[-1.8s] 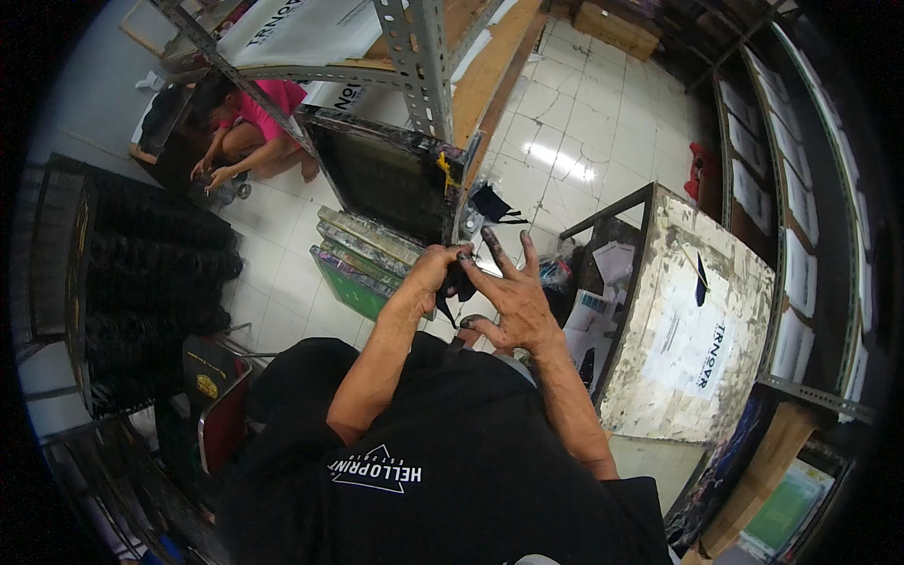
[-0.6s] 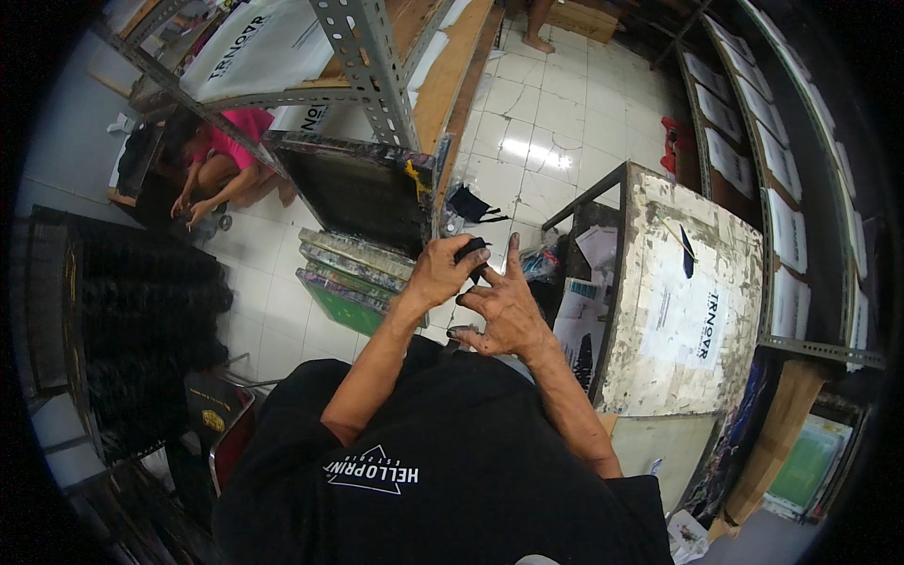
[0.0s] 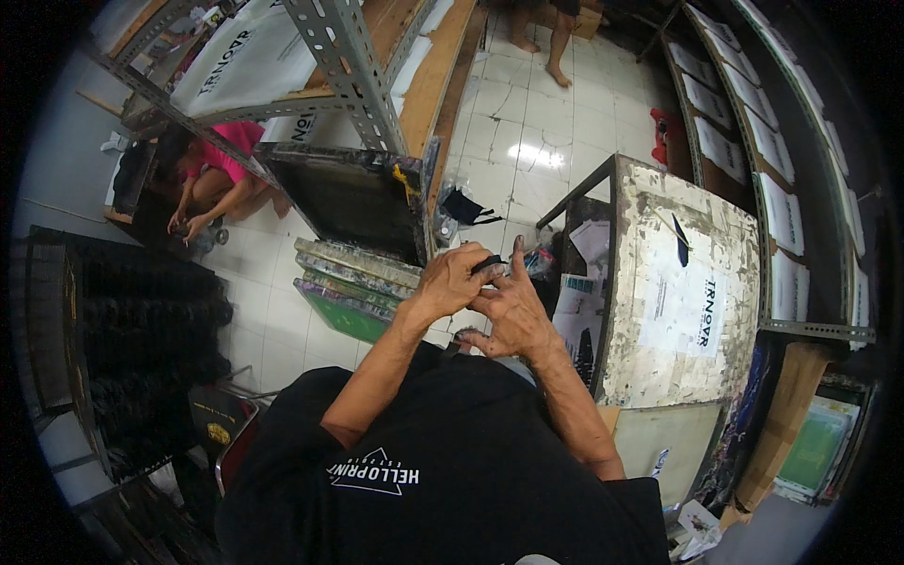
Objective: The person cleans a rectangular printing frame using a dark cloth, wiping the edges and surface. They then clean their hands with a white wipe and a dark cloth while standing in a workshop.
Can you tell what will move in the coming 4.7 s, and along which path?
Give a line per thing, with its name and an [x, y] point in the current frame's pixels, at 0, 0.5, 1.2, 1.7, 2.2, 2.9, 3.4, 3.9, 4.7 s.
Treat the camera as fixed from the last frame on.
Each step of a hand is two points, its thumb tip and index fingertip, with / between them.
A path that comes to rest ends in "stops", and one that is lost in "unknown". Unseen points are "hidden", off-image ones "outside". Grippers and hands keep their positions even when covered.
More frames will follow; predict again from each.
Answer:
dark cloth rag: [486, 264] [466, 252] [476, 261] [491, 268] [510, 252] [523, 238] [517, 244] [544, 283] [564, 287]
left hand: [495, 263]/[491, 256] [472, 227]/[482, 242] [493, 249]/[491, 260] [503, 251]/[505, 248] [522, 246]/[518, 236] [531, 223]/[528, 227] [533, 223]/[531, 227] [572, 254]/[569, 254] unknown
right hand: [467, 337]/[479, 309] [481, 331]/[489, 308] [478, 338]/[487, 317] [488, 329]/[484, 307] [594, 278]/[556, 270] [606, 282]/[589, 267] [627, 284]/[613, 264] [593, 304]/[587, 267] [608, 306]/[614, 284]

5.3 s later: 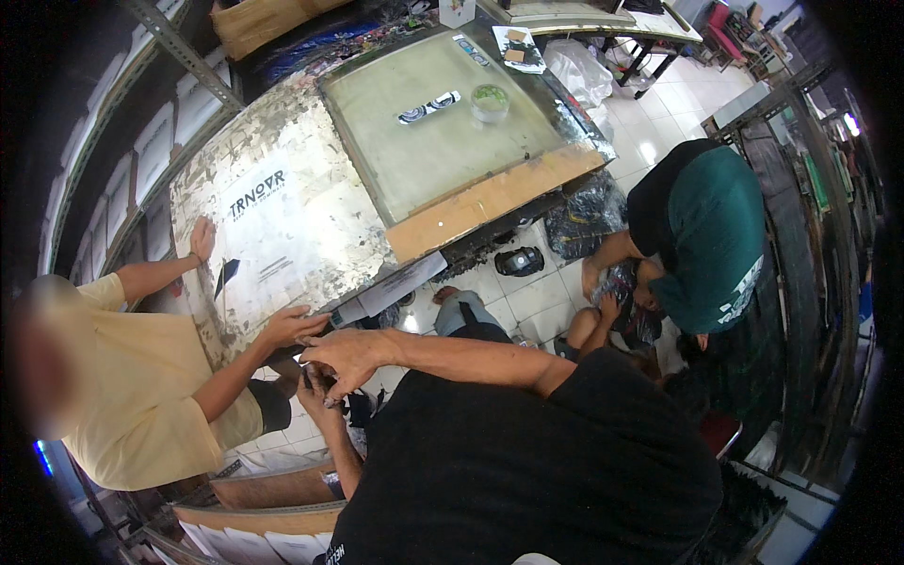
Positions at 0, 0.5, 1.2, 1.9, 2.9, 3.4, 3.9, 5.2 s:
dark cloth rag: [318, 381] [314, 377] [296, 366] [311, 364] [308, 318] [315, 304] [320, 301] [304, 309]
left hand: [311, 365]/[326, 366] [306, 370]/[314, 360] [287, 356]/[290, 345] [315, 356]/[319, 351] [311, 315]/[302, 310] [321, 299]/[315, 302] [328, 295]/[323, 298] [292, 301]/[305, 295]
right hand: [336, 403]/[312, 363] [316, 393]/[293, 355] [312, 306]/[278, 322] [315, 370]/[295, 343] [338, 222]/[293, 272] [335, 263]/[296, 270] unknown

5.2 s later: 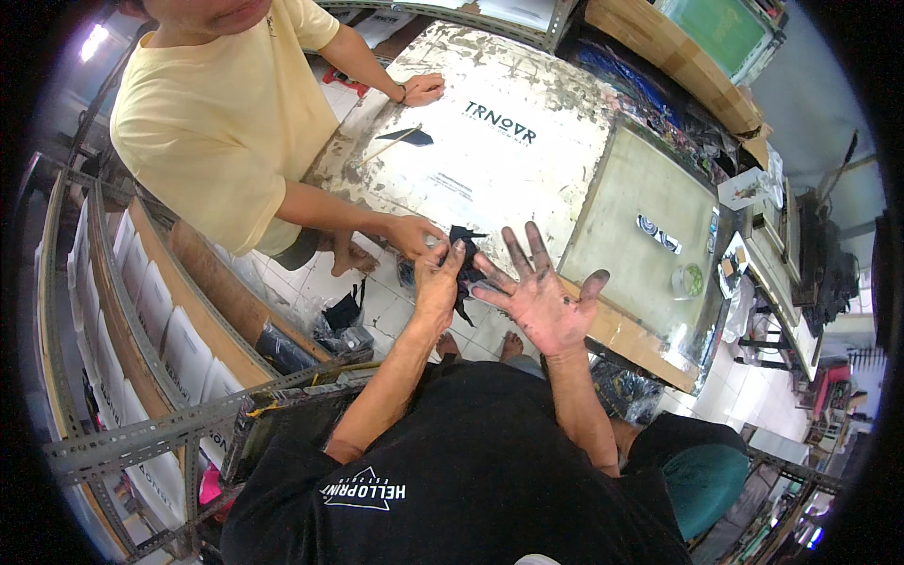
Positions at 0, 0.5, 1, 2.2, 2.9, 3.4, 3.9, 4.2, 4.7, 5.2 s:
dark cloth rag: [463, 257] [471, 259] [487, 266] [477, 275] [485, 270] [481, 277] [471, 271] [486, 269] [471, 258] [494, 275]
left hand: [464, 242]/[475, 250] [469, 252]/[476, 255] [488, 262]/[493, 247] [485, 254]/[492, 265] [492, 257]/[490, 266] [494, 277]/[495, 275] [477, 256]/[480, 262] [494, 269]/[493, 269] [474, 241]/[485, 243] [499, 273]/[492, 280]
right hand: [611, 273]/[528, 225] [607, 270]/[517, 229] [608, 267]/[523, 226] [496, 338]/[500, 239] [478, 352]/[477, 256] [480, 349]/[475, 322] [489, 345]/[487, 321] [483, 339]/[475, 309] [483, 343]/[478, 314] [506, 342]/[505, 321]

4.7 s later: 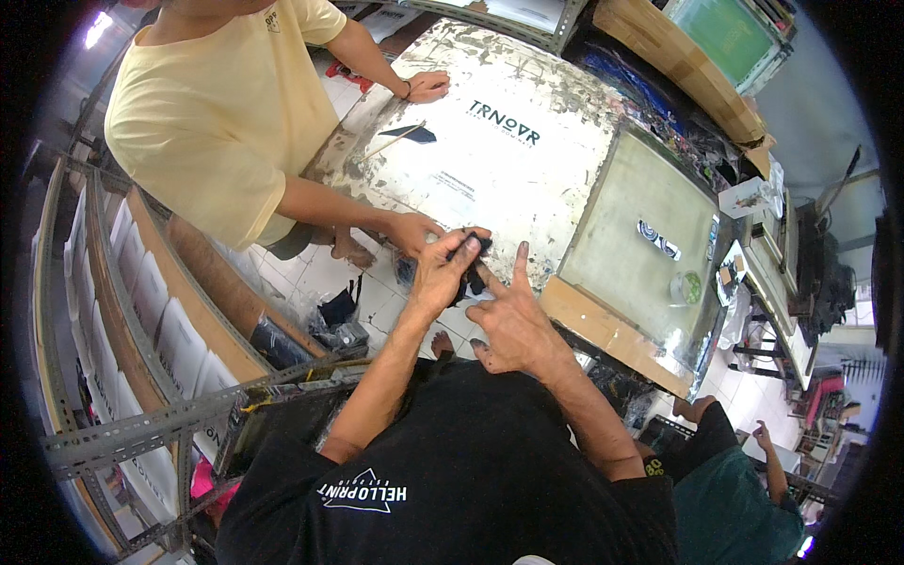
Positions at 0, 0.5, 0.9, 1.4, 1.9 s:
dark cloth rag: [473, 258] [495, 275] [457, 255] [492, 259] [496, 282]
left hand: [477, 241]/[487, 244] [500, 274]/[492, 281] [461, 228]/[469, 236] [497, 258]/[489, 262] [502, 282]/[497, 279]
right hand: [483, 344]/[478, 315] [505, 343]/[505, 322] [508, 328]/[492, 299] [515, 318]/[512, 305] [515, 325]/[514, 311]

